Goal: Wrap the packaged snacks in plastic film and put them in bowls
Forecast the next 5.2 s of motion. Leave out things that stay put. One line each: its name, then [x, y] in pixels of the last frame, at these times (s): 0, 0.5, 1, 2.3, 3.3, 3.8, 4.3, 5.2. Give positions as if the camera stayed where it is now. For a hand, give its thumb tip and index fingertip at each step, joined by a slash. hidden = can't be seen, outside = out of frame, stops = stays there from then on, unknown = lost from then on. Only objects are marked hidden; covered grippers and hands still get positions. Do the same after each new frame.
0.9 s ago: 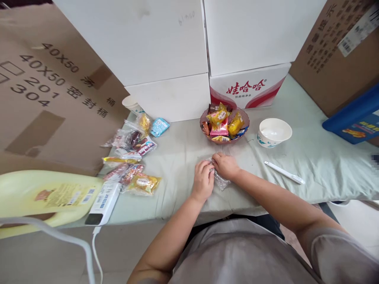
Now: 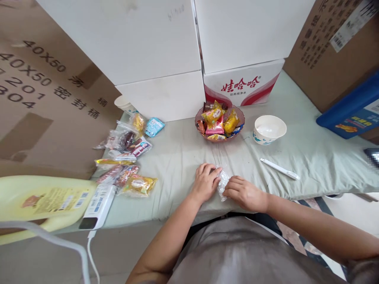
small clear plastic film packet: [223, 183] [217, 171] [220, 169] [273, 131] stops
yellow snack in clear plastic bag: [137, 121] [137, 121] [137, 121] [137, 121] [229, 173] [227, 174] [222, 173] [226, 180]
left hand: [220, 177]/[223, 170] [212, 174]/[215, 161] [217, 176]/[216, 168] [186, 155]/[185, 147] [222, 187]/[232, 182] [214, 176]/[216, 175] [194, 170]/[190, 169] [219, 196]/[224, 194]
right hand: [228, 196]/[223, 196] [219, 165]/[220, 166] [224, 167]/[221, 165] [263, 170]/[260, 166] [269, 169]/[263, 165] [257, 167]/[247, 163] [235, 164]/[233, 160] [262, 204]/[256, 194]

